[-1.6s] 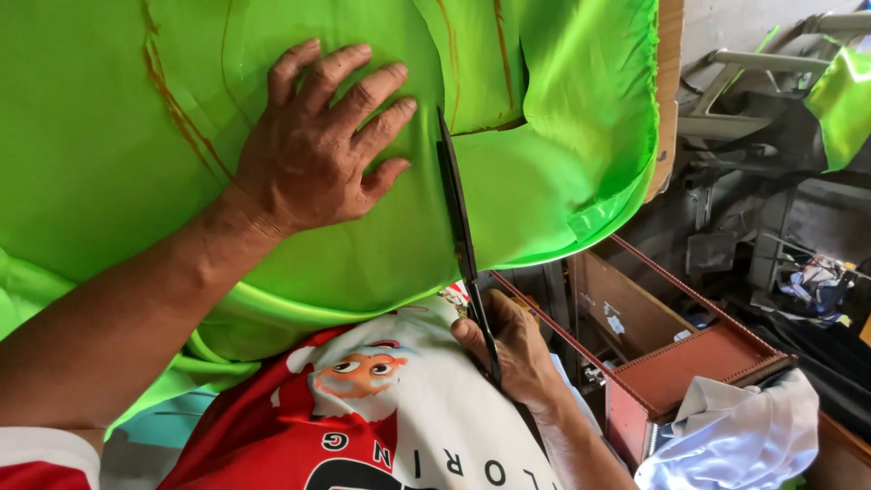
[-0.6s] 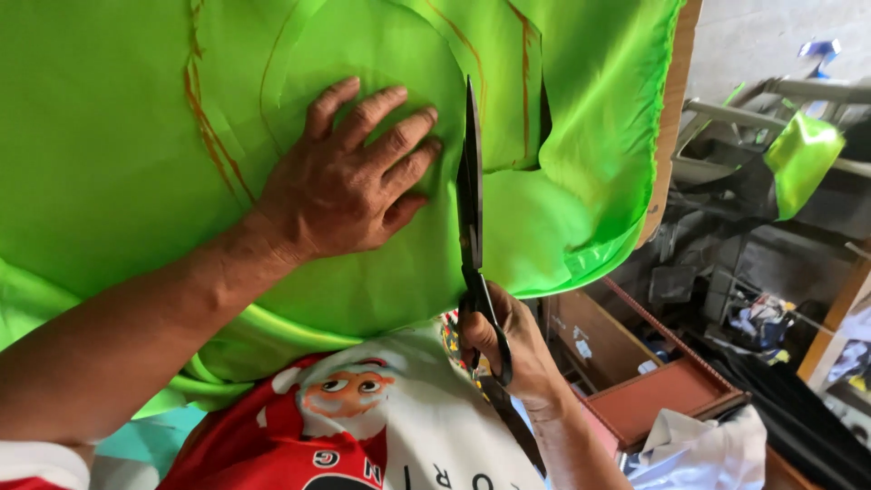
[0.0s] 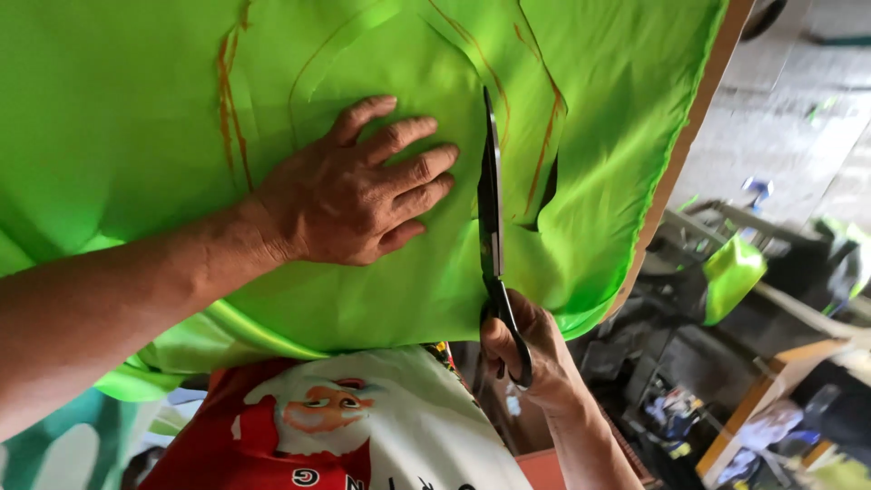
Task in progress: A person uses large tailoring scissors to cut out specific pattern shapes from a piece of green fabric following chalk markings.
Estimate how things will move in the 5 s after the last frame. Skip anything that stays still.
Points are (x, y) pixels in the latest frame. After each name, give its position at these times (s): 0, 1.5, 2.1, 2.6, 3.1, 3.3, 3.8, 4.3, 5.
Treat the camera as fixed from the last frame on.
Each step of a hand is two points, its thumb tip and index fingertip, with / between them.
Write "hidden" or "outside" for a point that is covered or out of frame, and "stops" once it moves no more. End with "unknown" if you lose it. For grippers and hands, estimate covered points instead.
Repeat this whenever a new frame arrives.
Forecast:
large black tailoring scissors: (494, 252) (558, 123) (581, 99) outside outside outside outside outside outside
left hand: (420, 230)/(445, 182) (417, 231)/(436, 188) (448, 211)/(437, 179) (512, 170)/(473, 90) (513, 171)/(476, 86) (513, 172)/(474, 89) (512, 171)/(471, 97) (509, 173)/(468, 94) (511, 170)/(475, 95)
right hand: (486, 327)/(489, 335) (610, 191)/(617, 202) (639, 155)/(666, 172) outside outside outside outside outside outside

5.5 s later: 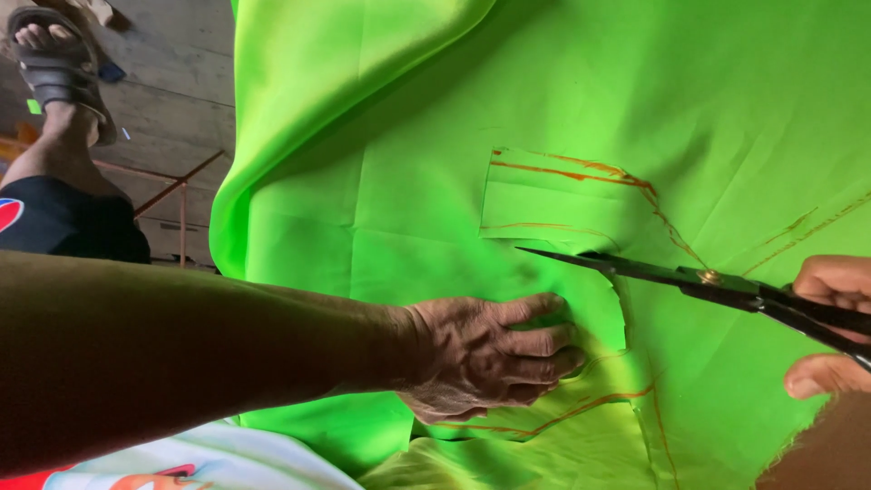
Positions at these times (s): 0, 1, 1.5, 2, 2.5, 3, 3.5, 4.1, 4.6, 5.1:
large black tailoring scissors: (714, 287) (679, 270) (677, 286) (564, 385) (481, 358) (451, 331) (432, 314) (408, 303) (337, 285) (391, 315)
left hand: (484, 417)/(549, 384) (481, 414)/(546, 387) (478, 415)/(545, 383) (433, 233)/(446, 205) (365, 222)/(424, 169) (381, 208)/(429, 160) (360, 208)/(414, 152) (409, 130)/(443, 126) (511, 22)/(622, 75) (482, 31)/(607, 77)
right hand: (786, 399)/(820, 339) (756, 373)/(791, 315) (742, 397)/(787, 362) outside (453, 462)/(466, 480) (390, 429)/(423, 450) (367, 401)/(392, 434) (318, 419)/(337, 408) (202, 378)/(241, 391) (303, 419)/(351, 431)

